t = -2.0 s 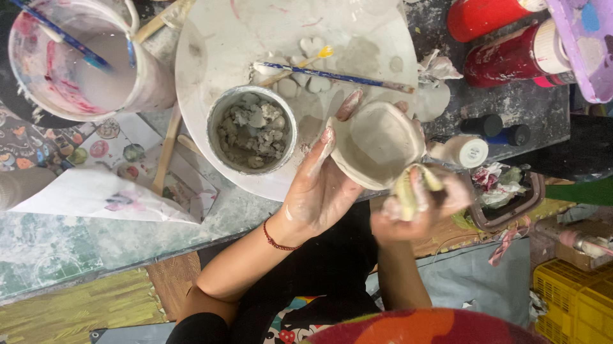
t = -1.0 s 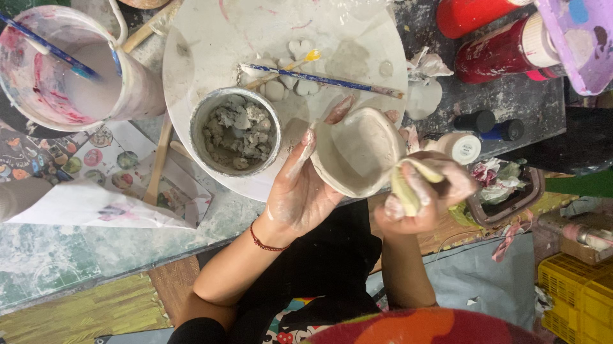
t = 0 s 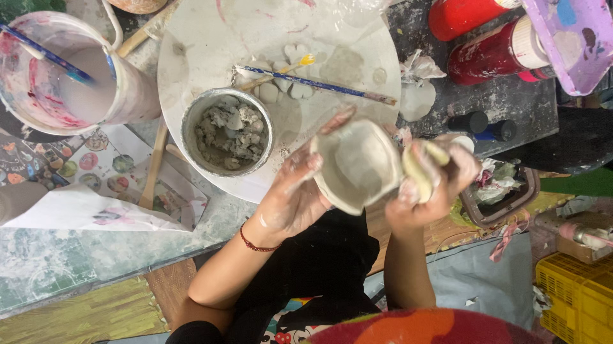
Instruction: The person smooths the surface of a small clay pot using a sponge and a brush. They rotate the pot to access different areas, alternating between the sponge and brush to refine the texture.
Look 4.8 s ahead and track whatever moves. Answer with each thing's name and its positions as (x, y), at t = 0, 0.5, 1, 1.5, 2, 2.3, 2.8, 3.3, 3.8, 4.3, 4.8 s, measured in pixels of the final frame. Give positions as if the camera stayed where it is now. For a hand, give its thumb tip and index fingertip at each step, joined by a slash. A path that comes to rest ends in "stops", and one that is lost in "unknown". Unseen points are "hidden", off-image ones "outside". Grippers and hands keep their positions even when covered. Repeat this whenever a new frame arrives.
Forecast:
small grey clay pot: (356, 166) (365, 184) (369, 170) (356, 163) (362, 161) (364, 158) (358, 155) (363, 153) (351, 158) (360, 161) (372, 161)
round yellow sponge: (421, 168) (430, 195) (432, 206) (386, 167) (402, 179) (400, 195) (392, 157) (398, 189) (376, 165) (393, 154) (381, 185)
left hand: (321, 157)/(347, 114) (320, 156)/(352, 150) (338, 174)/(355, 144) (344, 172)/(355, 143) (354, 175)/(357, 140) (348, 169)/(353, 139) (355, 169)/(352, 140) (352, 166)/(347, 135) (346, 161)/(349, 135) (348, 164)/(357, 136) (353, 173)/(359, 138)
right hand: (413, 185)/(419, 149) (425, 217)/(429, 181) (414, 210)/(432, 187) (367, 184)/(380, 159) (386, 183)/(402, 159) (383, 204)/(394, 176) (386, 168)/(397, 146) (386, 206)/(398, 174) (370, 171)/(378, 153) (380, 177)/(384, 159) (378, 199)/(381, 183)

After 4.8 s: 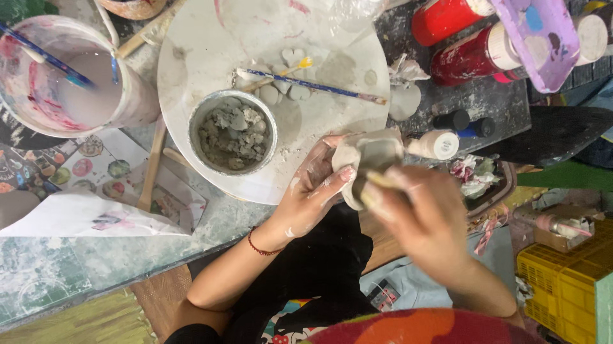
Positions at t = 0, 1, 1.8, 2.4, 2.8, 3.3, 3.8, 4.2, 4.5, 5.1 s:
small grey clay pot: (367, 162) (346, 178) (355, 184) (352, 181) (322, 179) (299, 180) (292, 171) (284, 168) (306, 170) (321, 175)
round yellow sponge: (376, 183) (357, 179) (380, 185) (430, 149) (381, 96) (336, 84) (273, 55) stops
long blue speckled paintbrush: (312, 85) (312, 85) (312, 85) (312, 85) (312, 85) (312, 85) (312, 85) (331, 135) (495, 215) (400, 226)
left hand: (349, 173)/(354, 141) (340, 158)/(360, 149) (337, 160)/(367, 148) (318, 150)/(347, 140) (276, 159)/(317, 148) (255, 158)/(289, 148) (241, 154)/(281, 142) (231, 150)/(274, 140) (257, 155)/(298, 138) (283, 158)/(305, 141)
right hand: (373, 198)/(376, 182) (368, 206)/(362, 184) (391, 206)/(386, 185) (437, 143)/(436, 132) (382, 107)/(402, 88) (346, 115)/(362, 113) (339, 121)/(337, 96) (362, 156)/(371, 140) (444, 196)/(458, 185) (359, 190)/(364, 184)

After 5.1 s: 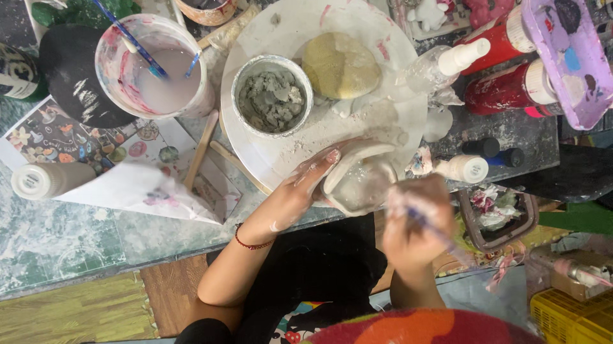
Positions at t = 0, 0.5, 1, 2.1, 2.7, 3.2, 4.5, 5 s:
small grey clay pot: (361, 179) (357, 178) (359, 184) (350, 162) (338, 137) (307, 107) (313, 29) (300, 19)
long blue speckled paintbrush: (437, 232) (421, 244) (468, 246) (517, 271) (538, 275) hidden outside hidden
left hand: (330, 159)/(348, 147) (324, 158)/(343, 146) (331, 162)/(350, 153) (315, 131)/(338, 122) (283, 107)/(319, 78) (206, 53)/outside outside outside
right hand: (398, 196)/(404, 190) (369, 212)/(371, 216) (392, 210)/(387, 216) (413, 169)/(431, 179) (397, 175)/(409, 173) (560, 92)/(597, 72) (491, 46)/(544, 53) (480, 25)/(545, 38)

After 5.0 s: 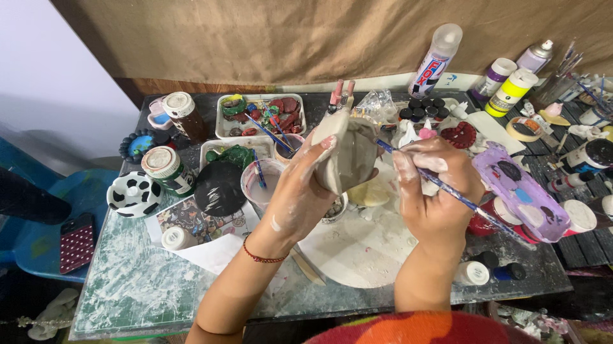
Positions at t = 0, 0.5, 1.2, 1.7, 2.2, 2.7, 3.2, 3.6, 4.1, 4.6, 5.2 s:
small grey clay pot: (346, 153) (344, 147) (348, 154) (347, 152) (344, 150) (344, 150) (343, 149) (358, 159) (365, 162) (355, 157) (351, 154)
long blue speckled paintbrush: (448, 189) (469, 197) (437, 201) (474, 184) (447, 195) (453, 183) (438, 202) (436, 208) (454, 203) (461, 206) (443, 198)
left hand: (329, 139)/(348, 113) (327, 139)/(341, 112) (327, 138)/(353, 125) (328, 140)/(349, 120) (325, 139)/(343, 110) (328, 140)/(347, 114) (331, 145)/(336, 109) (351, 155)/(351, 125) (350, 157)/(361, 133) (341, 151)/(347, 122) (340, 150)/(349, 122)
right hand: (400, 156)/(420, 160) (419, 162)/(432, 179) (394, 152)/(411, 166) (428, 150)/(445, 164) (408, 148)/(422, 165) (412, 153)/(427, 162) (408, 147)/(406, 158) (409, 149)/(405, 167) (417, 143)/(414, 159) (435, 153)/(432, 178) (407, 148)/(422, 166)

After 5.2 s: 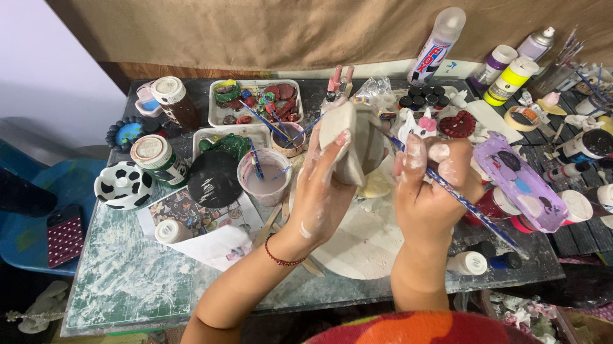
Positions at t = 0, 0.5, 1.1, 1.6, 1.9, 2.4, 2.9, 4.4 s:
small grey clay pot: (353, 142) (365, 145) (366, 144) (367, 148) (368, 156) (358, 172) (364, 156) (352, 142)
long blue speckled paintbrush: (450, 189) (460, 177) (484, 173) (461, 201) (474, 199) (455, 186) (502, 177) (452, 175)
left hand: (342, 138)/(351, 109) (358, 145)/(357, 118) (339, 130)/(381, 109) (336, 126)/(374, 114) (336, 133)/(377, 133) (353, 146)/(393, 130) (358, 141)/(376, 116) (357, 134)/(361, 102)
right hand: (414, 137)/(428, 156) (417, 127)/(423, 147) (459, 141)/(453, 158) (411, 162)/(410, 163) (433, 167)/(429, 163) (392, 169)/(394, 180) (479, 161)/(466, 151) (391, 132)/(413, 142)

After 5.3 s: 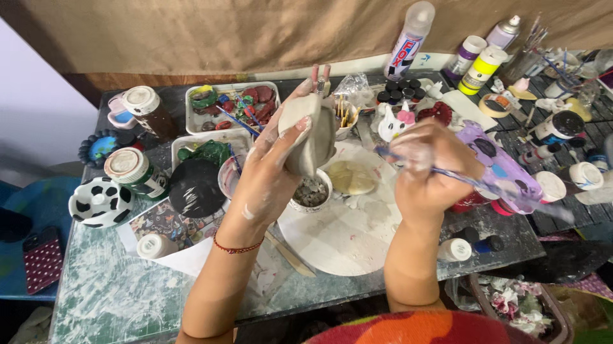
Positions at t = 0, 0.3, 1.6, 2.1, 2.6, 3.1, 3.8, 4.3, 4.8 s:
small grey clay pot: (308, 134) (305, 133) (306, 147) (317, 149) (315, 144) (315, 145) (321, 149) (327, 158) (330, 160)
long blue speckled paintbrush: (465, 179) (429, 169) (421, 177) (440, 183) (433, 178) (422, 166) (434, 159) (435, 172) (437, 165)
left hand: (306, 122)/(313, 83) (311, 126)/(309, 80) (280, 114)/(335, 103) (305, 127)/(335, 115) (296, 117)/(328, 108) (293, 107)/(337, 113) (297, 113)/(336, 122) (311, 120)/(345, 128) (309, 119)/(352, 131)
right hand: (403, 142)/(396, 144) (376, 140)/(380, 143) (374, 179)/(375, 167) (412, 178)/(405, 165) (417, 178)/(412, 161) (393, 172)/(386, 158) (405, 152)/(398, 155) (400, 172)/(393, 164) (412, 188)/(399, 161)

